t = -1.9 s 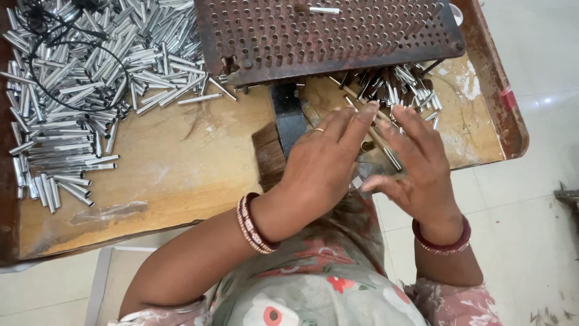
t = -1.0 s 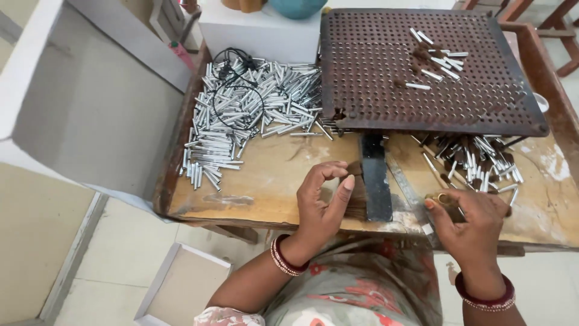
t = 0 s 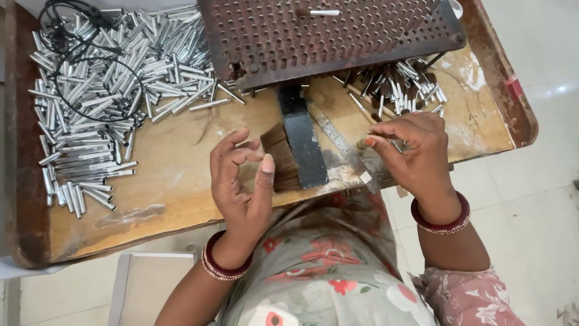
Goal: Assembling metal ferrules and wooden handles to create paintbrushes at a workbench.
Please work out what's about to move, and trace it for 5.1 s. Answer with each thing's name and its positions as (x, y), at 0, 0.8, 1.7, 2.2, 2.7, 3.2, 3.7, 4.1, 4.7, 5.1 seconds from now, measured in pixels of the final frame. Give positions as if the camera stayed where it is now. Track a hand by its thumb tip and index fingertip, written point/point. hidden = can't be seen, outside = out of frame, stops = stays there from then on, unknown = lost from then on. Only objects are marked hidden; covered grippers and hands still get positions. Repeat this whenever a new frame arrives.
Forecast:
silver metal ferrule: hidden hidden hidden hidden (326, 176) (348, 206) (346, 209) (344, 214) stops
tuft of brown bristles: (371, 156) (362, 190) (372, 189) (374, 175) (366, 201) (362, 207) (355, 211) hidden hidden hidden
left hand: (268, 161)/(260, 156) (356, 196)/(354, 190) (211, 124)/(213, 110) (161, 106)/(161, 100) (323, 186)/(331, 170) (330, 207)/(335, 198) (333, 211)/(333, 201) (329, 213)/(331, 206) (332, 217)/(329, 207) (336, 222)/(332, 204)
right hand: (366, 141)/(376, 130) (385, 190)/(377, 186) (385, 186)/(383, 174) (382, 172)/(383, 169) (384, 200)/(383, 188) (382, 205)/(374, 197) (364, 205)/(368, 200) (347, 231)/(356, 207) (367, 276)/(361, 190) (351, 225)/(354, 211)

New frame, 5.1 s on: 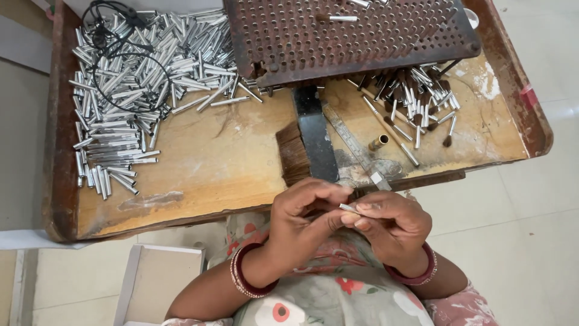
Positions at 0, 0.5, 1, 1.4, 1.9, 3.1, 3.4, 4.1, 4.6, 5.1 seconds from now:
wooden stick with metal tips: (390, 130) (390, 130) (452, 116) (436, 112) (425, 119) (435, 98) (429, 105) (383, 199) (366, 200) (388, 144)
silver metal ferrule: (351, 209) (270, 166) (269, 160) (271, 166) (272, 124) (299, 141) (294, 150) (311, 165) (325, 182) (364, 213)
tuft of brown bristles: hidden hidden hidden hidden hidden hidden hidden hidden (307, 168) (352, 200)
left hand: (346, 215)/(344, 198) (281, 159)/(277, 159) (284, 153)/(278, 153) (286, 164)/(281, 162) (285, 144)/(280, 145) (302, 145)/(297, 146) (298, 144)/(291, 148) (308, 163)/(309, 159) (322, 181)/(322, 179) (365, 213)/(360, 205)
right hand: (361, 220)/(365, 206) (405, 144)/(410, 140) (446, 132)/(442, 123) (436, 118)/(430, 112) (431, 130)/(413, 119) (433, 112)/(425, 103) (424, 113)/(426, 97) (383, 205)/(391, 195) (370, 204)/(373, 197) (376, 221)/(381, 196)

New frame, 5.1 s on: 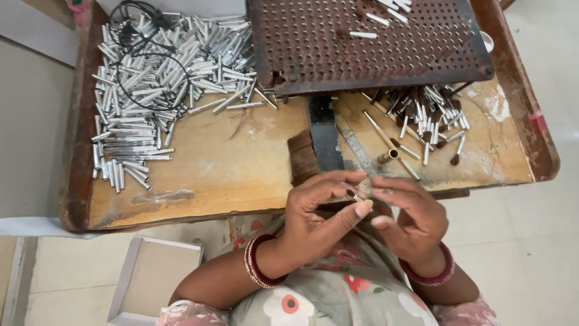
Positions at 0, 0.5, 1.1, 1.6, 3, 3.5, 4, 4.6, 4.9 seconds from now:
silver metal ferrule: (361, 201) (365, 216) (370, 215) (403, 216) (389, 129) stops
tuft of brown bristles: (351, 193) (357, 197) (363, 202) (395, 203) (376, 119) stops
tuft of brown bristles: hidden hidden hidden hidden hidden hidden hidden (310, 182) (334, 196)
left hand: (363, 206)/(358, 199) (349, 202)/(352, 202) (367, 219)/(364, 209) (375, 249)/(364, 232) (314, 202)/(310, 150) (299, 202)/(287, 140) (281, 182)/(265, 154) (306, 191)/(302, 180) (310, 196)/(303, 182)
right hand: (374, 216)/(380, 192) (367, 223)/(376, 212) (370, 228)/(382, 225) (411, 217)/(411, 211) (366, 181)/(373, 164) (385, 181)/(341, 126) (313, 183)/(315, 174) (318, 181)/(325, 180) (344, 196)/(356, 193)

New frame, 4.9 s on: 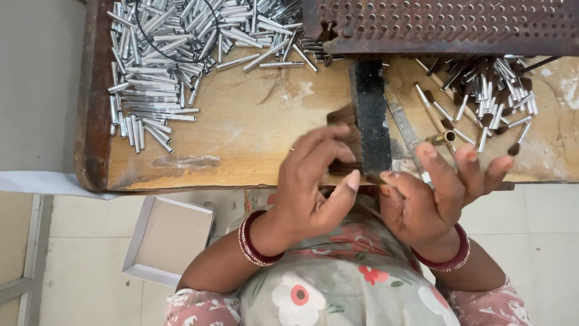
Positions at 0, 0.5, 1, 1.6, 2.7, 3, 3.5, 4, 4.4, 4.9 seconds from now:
small brass cup mould: (442, 139) (442, 139) (442, 139) (442, 139) (449, 144) (454, 142) (444, 139) stops
tuft of brown bristles: (374, 178) (401, 185) (465, 143) (464, 136) (460, 150) (475, 147) (466, 168) (453, 195) (438, 191) (469, 181)
left hand: (354, 177)/(346, 160) (395, 190)/(392, 195) (451, 171)/(479, 107) (450, 155)/(489, 90) (341, 134)/(335, 128) (341, 134)/(334, 128) (420, 172)/(417, 143) (438, 190)/(430, 195) (427, 192)/(420, 190) (287, 63)/(290, 56)
right hand: (386, 181)/(398, 178) (403, 196)/(412, 188) (469, 140)/(475, 140) (439, 167)/(492, 121) (428, 148)/(452, 139) (444, 142)/(464, 127) (501, 174)/(489, 164) (449, 210)/(454, 170) (444, 197)/(448, 189) (486, 187)/(487, 175)

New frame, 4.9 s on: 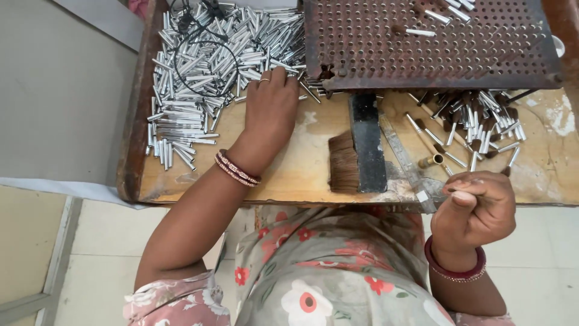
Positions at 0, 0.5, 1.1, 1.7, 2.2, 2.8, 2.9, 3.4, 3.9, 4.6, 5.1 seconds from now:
wooden stick with metal tips: (432, 148) (432, 148) (432, 148) (432, 148) (432, 148) (432, 148) (432, 148) (432, 148) (439, 145) (401, 202) (396, 190)
silver metal ferrule: hidden (402, 197) (405, 208) (391, 205) (390, 208) (386, 202) (392, 204) (389, 196) (313, 155) (334, 160) (349, 169)
tuft of brown bristles: (451, 191) (420, 202) (416, 210) hidden hidden hidden hidden hidden hidden hidden (333, 161)
left hand: (289, 98)/(291, 92) (384, 199)/(391, 185) (386, 204)/(392, 194) (381, 206)/(380, 195) (383, 214)/(382, 202) (368, 204)/(372, 194) (368, 204)/(372, 194) (387, 202)/(390, 194) (314, 156)/(309, 152) (331, 163)/(331, 157) (348, 174)/(346, 171)
right hand: (464, 195)/(468, 186) (443, 203)/(433, 197) (423, 206)/(429, 201) (405, 211)/(416, 199) (411, 270)/(428, 190) (392, 199)/(398, 196) (397, 201)/(402, 195) (396, 207)/(407, 201) (446, 153)/(453, 150) (411, 207)/(419, 199) (409, 196)/(413, 190)

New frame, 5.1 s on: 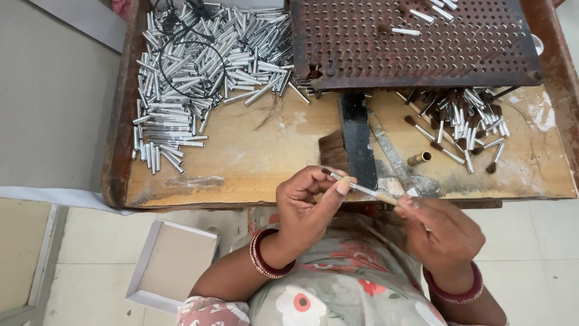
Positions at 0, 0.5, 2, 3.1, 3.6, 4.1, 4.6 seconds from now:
wooden stick with metal tips: (389, 199) (432, 150) stops
silver metal ferrule: (342, 179) (382, 217) (402, 231) hidden hidden hidden hidden
tuft of brown bristles: (327, 171) (374, 212) (393, 220) hidden hidden hidden hidden
tuft of brown bristles: hidden hidden hidden hidden hidden (334, 189) (363, 205)
left hand: (342, 184)/(339, 181) (382, 224)/(387, 212) (399, 233)/(400, 229) (324, 182)/(318, 160) (267, 208)/(262, 160) (329, 199)/(327, 184) (330, 196)/(325, 179)
right hand: (402, 205)/(407, 200) (381, 228)/(393, 216) (400, 235)/(422, 233) (444, 173)/(453, 160) (340, 204)/(345, 196) (340, 187)/(347, 187) (374, 208)/(383, 201)

